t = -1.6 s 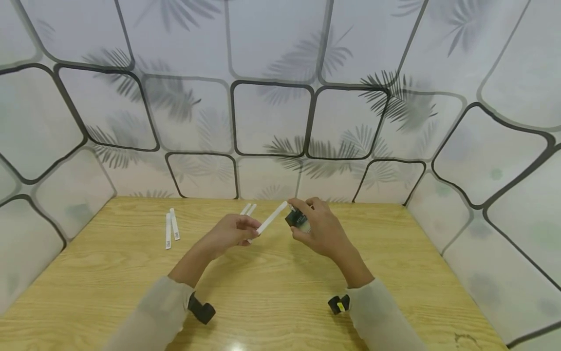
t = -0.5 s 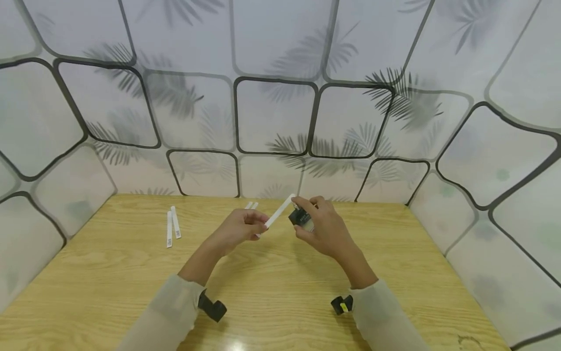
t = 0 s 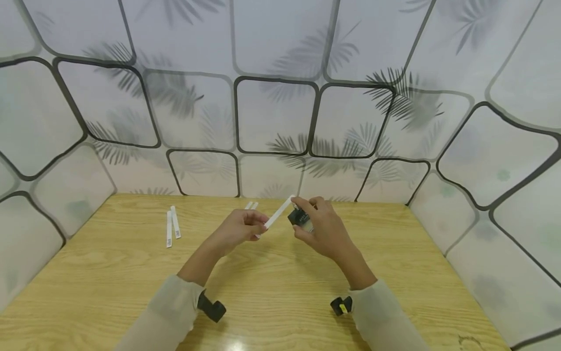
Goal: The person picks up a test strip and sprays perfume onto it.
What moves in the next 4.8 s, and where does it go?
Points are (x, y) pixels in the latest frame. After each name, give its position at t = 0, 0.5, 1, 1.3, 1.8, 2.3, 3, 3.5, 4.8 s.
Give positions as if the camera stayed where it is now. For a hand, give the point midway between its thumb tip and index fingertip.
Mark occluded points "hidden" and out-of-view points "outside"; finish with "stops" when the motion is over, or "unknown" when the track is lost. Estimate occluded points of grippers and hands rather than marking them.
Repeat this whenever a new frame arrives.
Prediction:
white paper test strip: (278, 213) (280, 213) (279, 213) (279, 214) (280, 213) (277, 214) (241, 214) (231, 212) (233, 215)
left hand: (267, 225) (269, 225) (269, 226) (268, 226) (269, 226) (265, 227) (233, 221) (224, 220) (223, 217)

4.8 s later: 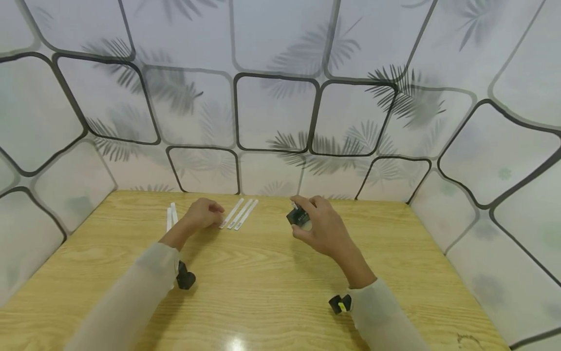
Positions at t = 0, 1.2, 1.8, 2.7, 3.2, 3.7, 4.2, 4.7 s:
white paper test strip: (169, 219) (170, 220) (167, 222) (169, 222) (176, 216) (198, 212) (234, 212) (266, 215)
left hand: (222, 215) (175, 228) (165, 229) (166, 230) (170, 225) (195, 219) (230, 219) (260, 223)

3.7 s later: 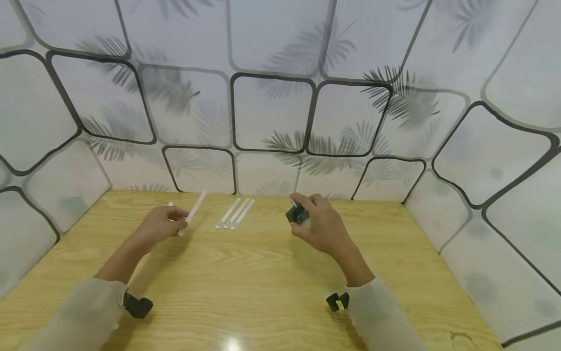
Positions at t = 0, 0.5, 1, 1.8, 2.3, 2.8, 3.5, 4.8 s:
white paper test strip: (194, 212) (230, 212) (262, 214) (273, 208) (274, 211) (274, 211) (274, 211) (268, 213)
left hand: (190, 219) (226, 219) (257, 223) (267, 219) (269, 221) (269, 221) (269, 220) (263, 219)

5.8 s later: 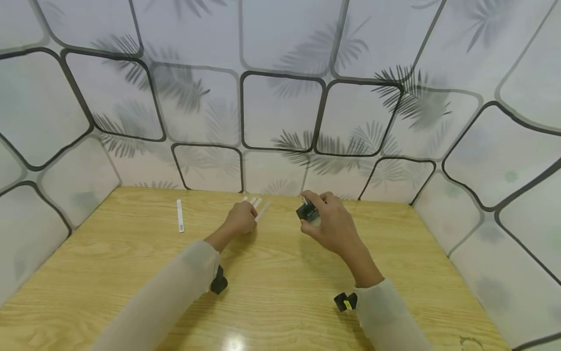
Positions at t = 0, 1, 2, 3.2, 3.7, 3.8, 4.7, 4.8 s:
white paper test strip: (180, 215) (180, 215) (180, 211) (183, 212) (192, 212) (193, 212) (198, 214) (203, 213)
left hand: (254, 221) (241, 217) (186, 218) (184, 217) (184, 218) (184, 218) (195, 216) (200, 215)

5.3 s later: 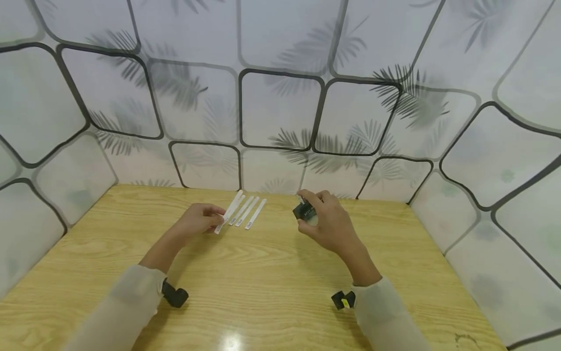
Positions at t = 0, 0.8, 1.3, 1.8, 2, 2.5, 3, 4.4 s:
dark green perfume bottle: (304, 212) (304, 212) (304, 213) (300, 215) stops
white paper test strip: (229, 212) (261, 216) (268, 220) (271, 219) (269, 218) (271, 220) (270, 220) (263, 216)
left hand: (224, 216) (255, 223) (262, 226) (265, 226) (264, 225) (265, 227) (264, 227) (257, 222)
right hand: (298, 207) (297, 208) (297, 208) (294, 211) (291, 213) stops

